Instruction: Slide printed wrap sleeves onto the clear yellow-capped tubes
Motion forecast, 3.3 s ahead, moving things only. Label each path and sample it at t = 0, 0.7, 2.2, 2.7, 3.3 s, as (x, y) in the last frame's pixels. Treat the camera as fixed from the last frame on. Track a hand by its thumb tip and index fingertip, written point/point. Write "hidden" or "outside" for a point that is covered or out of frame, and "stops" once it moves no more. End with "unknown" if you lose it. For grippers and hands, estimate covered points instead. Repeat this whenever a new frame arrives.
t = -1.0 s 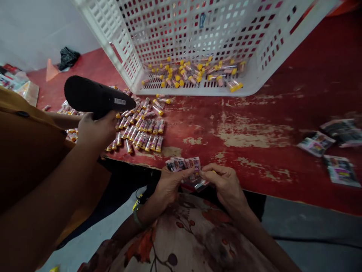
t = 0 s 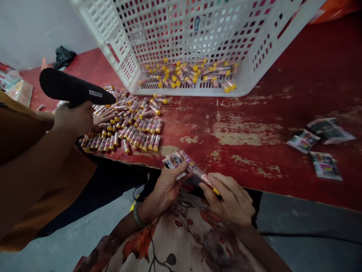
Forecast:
stack of printed wrap sleeves: (174, 162) (173, 162) (180, 166) (175, 167) (176, 169)
clear yellow-capped tube: (206, 180) (189, 169) (191, 165) (185, 166) (184, 169)
left hand: (190, 162)/(183, 158) (186, 162)/(183, 160) (194, 172)/(190, 166) (189, 171)/(189, 168) (188, 175)/(189, 174)
right hand: (204, 183)/(208, 179) (202, 181)/(195, 169) (200, 180)/(198, 176) (195, 179)/(193, 171) (194, 185)/(192, 161)

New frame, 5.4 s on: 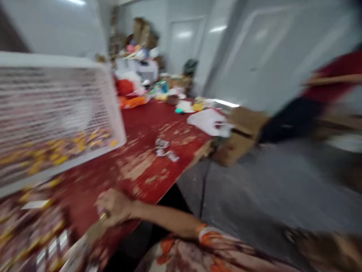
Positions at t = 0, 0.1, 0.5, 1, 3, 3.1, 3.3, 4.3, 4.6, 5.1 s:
stack of printed wrap sleeves: hidden hidden outside (73, 270) hidden outside outside outside outside (97, 269)
clear yellow-capped tube: (102, 209) (109, 209) (115, 209) stops
clear yellow-capped tube: hidden hidden hidden (113, 148) hidden outside (109, 235) outside (134, 245) (133, 244)
right hand: (101, 227)/(98, 212) (104, 228)/(98, 209) (111, 171)/(110, 170) (112, 150)/(115, 145) unknown

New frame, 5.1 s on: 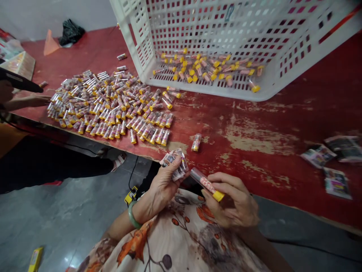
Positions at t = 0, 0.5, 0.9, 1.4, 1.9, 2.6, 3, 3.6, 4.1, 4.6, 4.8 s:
stack of printed wrap sleeves: (174, 162) (176, 163) (178, 164) (179, 164) (179, 167) (174, 162) (179, 167) (179, 169) (176, 167) (172, 166) (172, 168)
clear yellow-capped tube: (206, 184) (205, 184) (201, 174) (210, 179) (217, 180) (191, 171) (196, 167) (195, 167) (191, 166) (186, 166) (186, 167)
left hand: (182, 157)/(178, 157) (182, 157)/(180, 157) (189, 160)/(184, 160) (186, 159)/(182, 159) (188, 160)/(185, 162) (188, 164)/(185, 160) (197, 174)/(193, 166) (199, 175)/(194, 168) (193, 174)/(190, 168) (188, 175)/(185, 167) (188, 177)/(186, 168)
right hand: (206, 189)/(212, 185) (206, 191)/(209, 187) (197, 174)/(195, 172) (209, 173)/(208, 174) (220, 183)/(224, 179) (199, 189)/(195, 175) (200, 177)/(201, 171) (204, 179)/(199, 172) (198, 181)/(201, 164) (194, 179)/(192, 164) (194, 179)/(192, 166)

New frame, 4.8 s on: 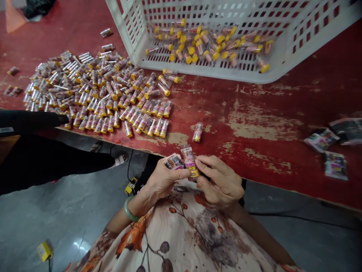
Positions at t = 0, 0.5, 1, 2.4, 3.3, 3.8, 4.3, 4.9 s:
stack of printed wrap sleeves: (174, 162) (171, 158) (170, 134) (178, 133) (207, 140) (207, 141) (193, 141) (193, 144)
clear yellow-capped tube: (190, 162) (185, 158) (185, 134) (185, 129) stops
clear yellow-capped tube: hidden hidden hidden hidden (244, 146) (244, 143) (236, 162) (231, 170)
left hand: (193, 172)/(189, 162) (188, 167)/(186, 157) (182, 135)/(179, 136) (187, 126)/(186, 127) (215, 136)/(211, 139) (220, 140)/(211, 140) (206, 138)/(198, 139) (209, 136)/(200, 140)
right hand: (199, 173)/(198, 162) (192, 171)/(190, 149) (185, 139)/(177, 124) (263, 32)/(255, 51) (228, 147)/(235, 144) (227, 149)/(233, 146) (234, 164)/(227, 156) (229, 173)/(233, 163)

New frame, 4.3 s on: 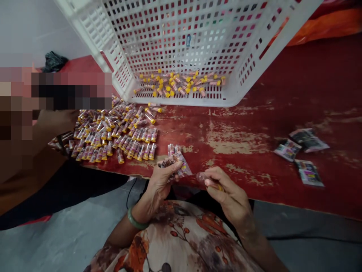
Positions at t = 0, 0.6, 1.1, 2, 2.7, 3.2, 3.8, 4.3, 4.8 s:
stack of printed wrap sleeves: (173, 165) (173, 167) (169, 168) (163, 172) (152, 171) (143, 167) (147, 167) (145, 168) (142, 167)
clear yellow-capped tube: (210, 181) (204, 190) (196, 185) (185, 179) (163, 167) (151, 163) (155, 164) (154, 164) (151, 162)
clear yellow-capped tube: (156, 109) (156, 109) (156, 109) (156, 109) (156, 109) (169, 113) (183, 117) (213, 116) (229, 117)
clear yellow-capped tube: (153, 105) (153, 105) (153, 105) (153, 105) (153, 105) (167, 108) (184, 111) (212, 112) (220, 110)
left hand: (183, 162)/(179, 162) (183, 160)/(180, 163) (184, 165)/(181, 169) (181, 175)/(175, 174) (168, 174)/(166, 173) (153, 169)/(154, 171) (157, 170)/(157, 171) (156, 170)/(155, 171) (152, 168)/(153, 170)
right hand: (208, 184)/(202, 177) (206, 193)/(202, 183) (194, 190)/(194, 180) (185, 185)/(187, 178) (172, 168)/(167, 158) (149, 113)/(150, 110) (178, 119)/(179, 114) (198, 119)/(201, 107) (153, 119)/(154, 120)

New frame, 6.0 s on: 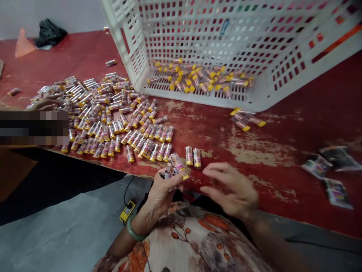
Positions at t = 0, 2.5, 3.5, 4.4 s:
stack of printed wrap sleeves: (169, 172) hidden (161, 179) (167, 173)
clear yellow-capped tube: (179, 166) hidden (177, 154) (180, 173)
right hand: (205, 181)/(206, 169) (217, 177)/(212, 177) (182, 174)/(180, 161) (185, 184)/(183, 166)

